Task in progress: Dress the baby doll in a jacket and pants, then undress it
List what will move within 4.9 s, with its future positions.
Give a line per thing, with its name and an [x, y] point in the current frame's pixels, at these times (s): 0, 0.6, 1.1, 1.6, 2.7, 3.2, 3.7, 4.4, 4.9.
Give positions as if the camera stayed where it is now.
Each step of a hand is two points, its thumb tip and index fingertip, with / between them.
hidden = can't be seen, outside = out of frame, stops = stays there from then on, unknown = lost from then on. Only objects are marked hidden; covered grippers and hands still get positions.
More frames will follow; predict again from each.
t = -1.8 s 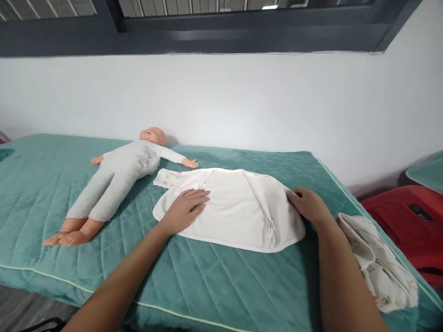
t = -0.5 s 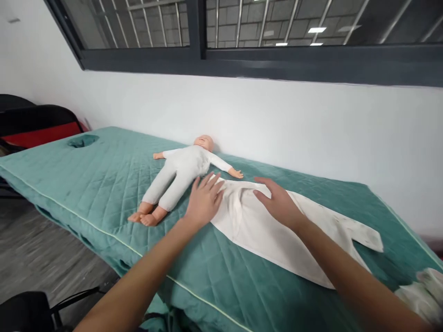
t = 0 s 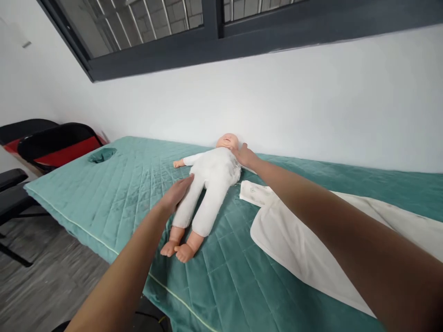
baby doll with white cloth body: [213, 172] [311, 194] [382, 234] [360, 233] [413, 257] [406, 264] [391, 259] [378, 242] [364, 231]
white patterned baby jacket: [325, 242] [325, 242] [325, 242] [296, 241] [320, 240] [320, 242] [324, 243] [315, 229] [420, 260]
left hand: [196, 174]/[200, 183] [303, 192]/[298, 192] [385, 244]/[365, 239] [309, 217]/[307, 218] [283, 192]/[281, 193] [281, 188]/[277, 191] [304, 199]/[303, 200] [299, 199]/[294, 204] [362, 182]/[356, 190]
right hand: [230, 145]/[242, 146] [305, 145]/[301, 152] [375, 177]/[380, 171] [292, 192]/[286, 181] [315, 191]/[316, 187] [311, 203]/[316, 200] [309, 196]/[309, 190] outside/[434, 213] [425, 212]/[400, 198]

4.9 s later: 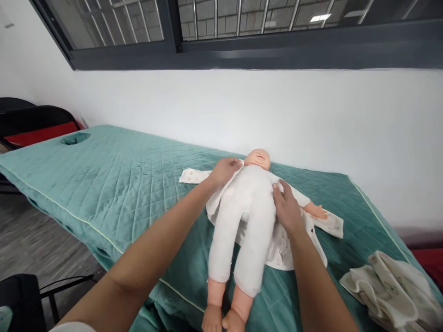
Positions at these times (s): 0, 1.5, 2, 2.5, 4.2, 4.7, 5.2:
baby doll with white cloth body: [249, 198] [246, 200] [244, 213] [241, 220] hidden [236, 211] [236, 211]
white patterned baby jacket: [267, 212] [241, 199] [267, 217] [269, 221] [269, 202] [252, 199] [252, 195]
left hand: [243, 163]/[242, 168] [244, 168]/[247, 173] [290, 189]/[287, 189] [294, 191]/[299, 192] unknown
right hand: [273, 182]/[278, 179] [261, 186]/[268, 178] [260, 192]/[259, 179] [266, 197]/[260, 186] [280, 201]/[273, 178] [263, 211]/[255, 185] [261, 221]/[248, 197]

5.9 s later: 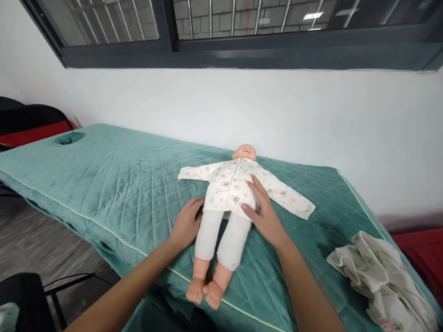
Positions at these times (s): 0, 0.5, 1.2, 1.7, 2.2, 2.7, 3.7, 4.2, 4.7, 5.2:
baby doll with white cloth body: [230, 201] [230, 201] [230, 201] [230, 201] [230, 201] [230, 201] [249, 187] [247, 189] stops
white patterned baby jacket: [234, 185] [239, 187] [238, 189] [237, 189] [237, 189] [238, 189] [252, 176] [250, 177] stops
left hand: [204, 207]/[211, 199] [215, 212]/[217, 198] [201, 214]/[203, 214] [199, 205]/[200, 205] [201, 205]/[202, 206] [208, 188]/[213, 189] [234, 166]/[243, 166] [233, 168]/[243, 169] [205, 159]/[213, 156] [197, 158]/[200, 157]
right hand: [243, 204]/[247, 182] [260, 219]/[260, 214] [268, 224]/[270, 222] [267, 223]/[268, 201] [259, 223]/[253, 205] [275, 194]/[261, 193] [280, 175]/[272, 171] [279, 180]/[271, 175] [295, 179]/[289, 175] [316, 188]/[311, 181]

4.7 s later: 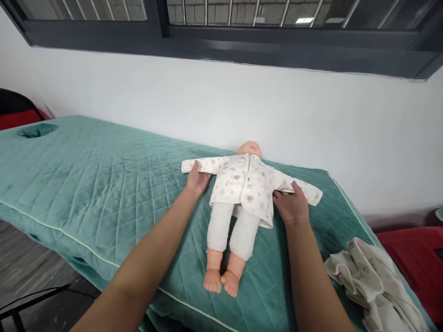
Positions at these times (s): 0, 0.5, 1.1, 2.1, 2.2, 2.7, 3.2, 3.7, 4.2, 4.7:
left hand: [197, 159]/[206, 157] [188, 158]/[192, 157] [193, 163]/[189, 153] [226, 185]/[232, 179] [234, 200]/[240, 186] [226, 184]/[226, 187] [184, 179]/[177, 174] [210, 197]/[212, 187] [210, 207]/[216, 211] [208, 221]/[216, 213]
right hand: [291, 182]/[284, 178] [310, 191]/[305, 185] [300, 183]/[315, 176] [262, 214]/[273, 197] [263, 219]/[273, 201] [267, 219]/[265, 216] [266, 220]/[266, 212] [277, 203]/[271, 210] [309, 217]/[298, 218] [292, 275]/[295, 264]

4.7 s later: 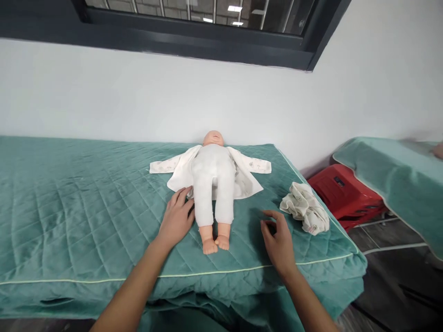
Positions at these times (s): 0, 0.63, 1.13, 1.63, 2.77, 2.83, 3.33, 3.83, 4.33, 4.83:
white patterned baby pants: [305, 207] [305, 207] [300, 200] [260, 214] [81, 324] [86, 317] [157, 242] hidden hidden [75, 264]
left hand: [193, 207]/[198, 198] [193, 205]/[197, 199] [182, 209]/[189, 204] [254, 263]/[252, 216] unknown
right hand: [262, 219]/[262, 212] [233, 200]/[231, 199] [286, 208]/[288, 194] [268, 190]/[266, 185] unknown

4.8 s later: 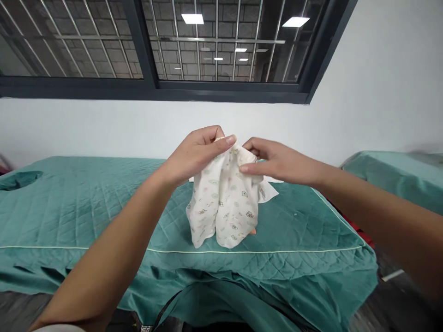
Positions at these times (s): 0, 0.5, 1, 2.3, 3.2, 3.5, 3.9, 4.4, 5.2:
white patterned baby pants: [224, 194] [241, 189] [225, 201] [238, 196] [235, 223] [238, 242] [239, 240] [240, 214] [239, 201]
left hand: [237, 134]/[217, 150] [243, 168]/[244, 162] [241, 169]/[243, 170] [239, 183]/[245, 176] [251, 202]/[250, 203] [251, 226]/[255, 224] [259, 223]/[262, 222] [253, 193]/[250, 190] [241, 185]/[240, 183]
right hand: [238, 170]/[243, 166] [246, 141]/[244, 149] [239, 173]/[236, 172] [242, 159]/[231, 163] [253, 199]/[247, 198] [253, 224]/[252, 219] [260, 221]/[257, 218] [260, 200]/[257, 196] [249, 191]/[253, 182]

